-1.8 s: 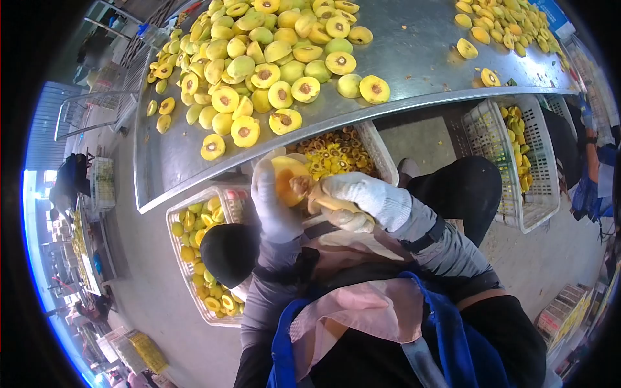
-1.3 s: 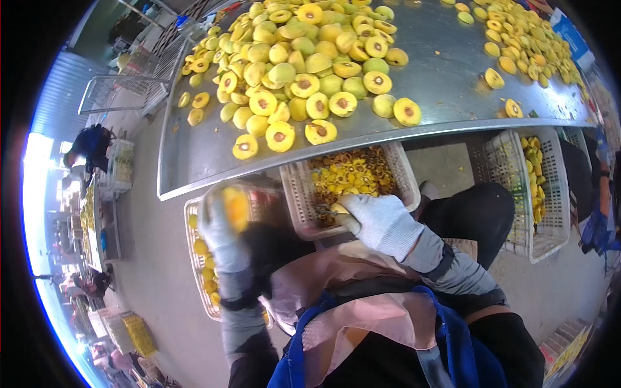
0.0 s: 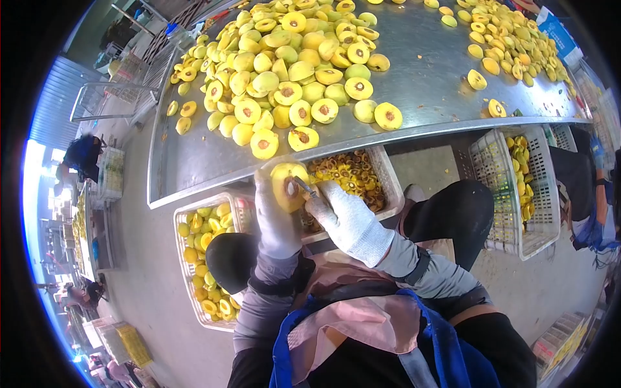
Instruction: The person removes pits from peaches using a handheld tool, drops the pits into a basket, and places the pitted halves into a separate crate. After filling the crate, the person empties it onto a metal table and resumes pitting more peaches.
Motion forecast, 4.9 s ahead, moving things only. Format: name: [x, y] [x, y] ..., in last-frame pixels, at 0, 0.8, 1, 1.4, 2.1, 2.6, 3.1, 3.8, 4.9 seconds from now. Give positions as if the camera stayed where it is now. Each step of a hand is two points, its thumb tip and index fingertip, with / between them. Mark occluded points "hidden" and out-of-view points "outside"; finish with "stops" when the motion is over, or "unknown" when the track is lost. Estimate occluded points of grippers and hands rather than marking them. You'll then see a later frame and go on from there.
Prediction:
wooden-handled pitting tool: [310, 191] [313, 202] [314, 206] [312, 207] [330, 223] [321, 210] [315, 176] hidden [306, 197]
yellow peach half: [289, 185] [299, 189] [302, 192] [304, 189] [280, 206] hidden hidden hidden hidden
yellow peach half: [264, 145] [264, 145] [264, 145] [264, 145] [264, 145] [264, 145] [271, 148] hidden [285, 188]
left hand: [252, 174]/[283, 160] [272, 171]/[300, 167] [282, 171]/[306, 172] [294, 172]/[303, 171] [257, 191]/[272, 182] [217, 175]/[207, 168] [273, 139]/[267, 124] [275, 178]/[262, 161] [258, 182]/[277, 168]
right hand: [310, 206]/[317, 189] [317, 221]/[319, 195] [319, 223]/[319, 198] [314, 220]/[316, 205] [327, 216]/[318, 229] [324, 217]/[327, 209] [317, 185]/[320, 169] [302, 194]/[299, 183] [308, 215]/[312, 195]

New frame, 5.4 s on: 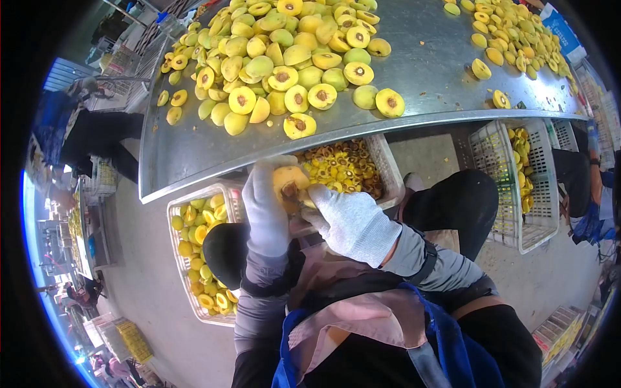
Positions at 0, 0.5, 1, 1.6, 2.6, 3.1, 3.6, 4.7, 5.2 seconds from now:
wooden-handled pitting tool: [307, 199] [310, 199] [312, 198] [326, 199] [358, 145] [362, 160] [331, 172] [325, 193] [328, 193]
yellow peach half: [300, 126] [300, 126] [300, 126] [300, 126] [297, 121] [308, 164] [301, 171] [312, 173] [316, 173]
left hand: [261, 162]/[289, 163] [272, 163]/[293, 164] [276, 167]/[287, 165] [262, 161]/[292, 160] [303, 126]/[284, 111] [306, 166]/[309, 148] [264, 155]/[296, 143] [296, 156]/[308, 157] [306, 161]/[310, 154]
right hand: [309, 221]/[314, 196] [309, 214]/[308, 196] [315, 207]/[318, 193] [326, 194]/[314, 198] [343, 157]/[356, 134] [346, 173]/[346, 161] [329, 189]/[337, 173] [324, 208]/[330, 188] [326, 205]/[322, 190]

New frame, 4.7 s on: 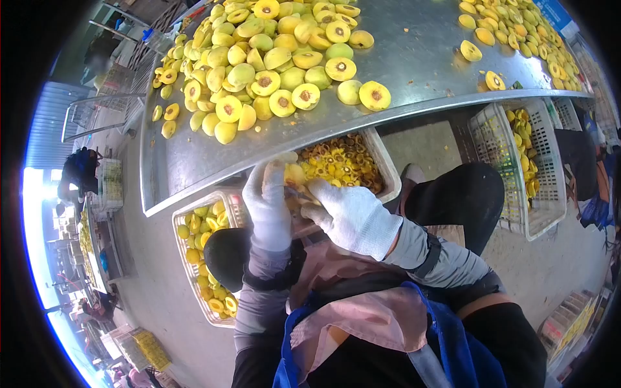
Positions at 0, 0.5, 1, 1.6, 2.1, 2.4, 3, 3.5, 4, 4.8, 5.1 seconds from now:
wooden-handled pitting tool: [307, 197] [311, 196] [317, 198] [320, 200] [321, 199] [323, 196] [341, 203] [319, 202] [362, 79] [311, 176] [305, 182]
yellow peach half: [293, 178] [296, 177] [306, 178] [314, 181] [312, 179] [313, 178] [302, 177] [223, 214] hidden hidden hidden
yellow peach half: [375, 96] [375, 96] [375, 96] [375, 96] [375, 96] [375, 96] [375, 96] [375, 96] [362, 102] [279, 183] [282, 181]
left hand: [275, 163]/[289, 162] [284, 167]/[290, 159] [294, 165]/[306, 164] [294, 157]/[319, 166] [299, 152]/[312, 163] [295, 151]/[315, 161] [269, 154]/[301, 157] [197, 199]/[207, 197] [182, 220]/[180, 212] [235, 169]/[280, 155] [254, 171]/[280, 158]
right hand: [306, 212]/[313, 191] [309, 208]/[306, 194] [316, 209]/[310, 187] [321, 211]/[322, 194] [323, 211]/[323, 192] [321, 206]/[316, 196] [341, 202]/[332, 211] [323, 211]/[326, 194] [366, 102]/[373, 90] [309, 191]/[312, 174] [306, 197]/[315, 184]

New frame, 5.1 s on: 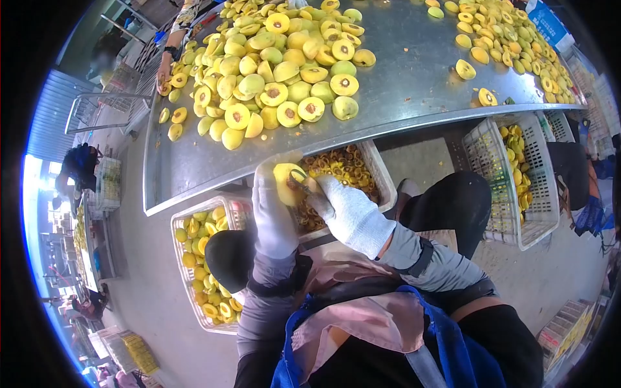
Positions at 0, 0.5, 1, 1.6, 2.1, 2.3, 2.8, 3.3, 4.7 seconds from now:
wooden-handled pitting tool: [310, 185] [309, 194] [311, 197] [310, 196] [328, 209] [341, 207] [325, 189] [317, 183] [326, 174]
yellow peach half: [289, 182] [293, 183] [295, 184] [298, 178] [310, 182] [309, 187] [272, 190] hidden hidden
orange-yellow peach half: [254, 125] [254, 125] [254, 125] [254, 125] [254, 125] [254, 125] [254, 125] [254, 125] [307, 190]
left hand: [264, 171]/[289, 162] [270, 164]/[293, 167] [264, 163]/[298, 160] [277, 167]/[294, 162] [290, 166]/[306, 162] [286, 167]/[307, 165] [271, 190]/[269, 175] [235, 136]/[233, 135] [287, 162]/[312, 170]
right hand: [311, 198]/[318, 188] [316, 215]/[321, 197] [311, 209]/[314, 196] [313, 203]/[312, 199] [325, 192]/[315, 210] [335, 191]/[326, 206] [320, 193]/[324, 180] [316, 192]/[323, 179] [312, 193]/[317, 168]

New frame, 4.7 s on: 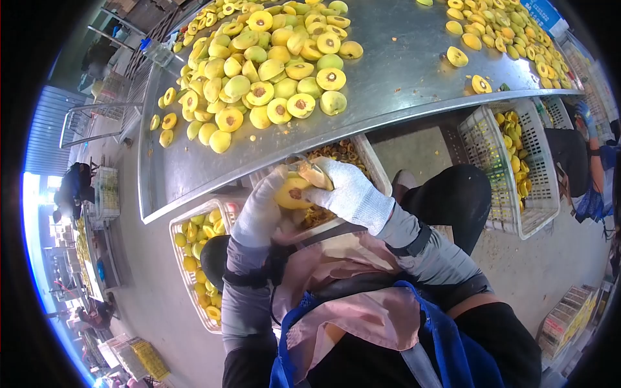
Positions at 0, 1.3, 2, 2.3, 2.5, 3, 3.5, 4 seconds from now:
wooden-handled pitting tool: [313, 175] [296, 184] [299, 196] [301, 201] [304, 201] [307, 201] hidden hidden
orange-yellow peach half: [294, 192] [280, 181] [281, 187] [285, 191] [288, 188] [293, 188] hidden hidden
left hand: [272, 165]/[300, 171] [257, 170]/[280, 161] [253, 170]/[282, 169] [266, 163]/[293, 174] [270, 165]/[295, 174] [280, 165]/[300, 173] [283, 170]/[289, 170] [289, 175]/[287, 165]
right hand: [300, 195]/[305, 168] [306, 208]/[302, 168] [302, 215]/[306, 191] [305, 218]/[306, 196] [301, 216]/[303, 197] [303, 212]/[306, 198] [306, 225]/[309, 214] [310, 211]/[318, 204]

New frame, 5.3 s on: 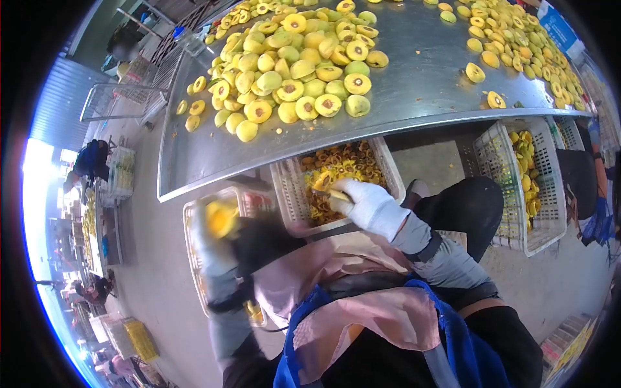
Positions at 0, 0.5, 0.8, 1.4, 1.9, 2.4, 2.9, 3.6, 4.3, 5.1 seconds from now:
wooden-handled pitting tool: [338, 194] [344, 172] [362, 147] [324, 165] [327, 167] [326, 166] [326, 176] [329, 187] [328, 188] [341, 201]
yellow peach half: [328, 105] [328, 105] [333, 114] [306, 150] [309, 157] [308, 157] [314, 161] [320, 167] [324, 168] [330, 177]
left hand: [199, 204]/[220, 200] [318, 100]/[306, 88] [335, 120]/[329, 111] [294, 146]/[306, 132] [292, 153]/[302, 140] [289, 151]/[301, 138] [295, 152]/[313, 144] [297, 147]/[323, 155] [312, 146]/[326, 155] [301, 154]/[328, 160]
right hand: [333, 204]/[334, 190] [344, 181]/[345, 164] [357, 153]/[364, 142] [321, 175]/[325, 156] [325, 182]/[330, 158] [325, 177]/[328, 154] [331, 195]/[334, 153] [326, 195]/[330, 181] [327, 197]/[331, 182] [339, 187]/[334, 210]

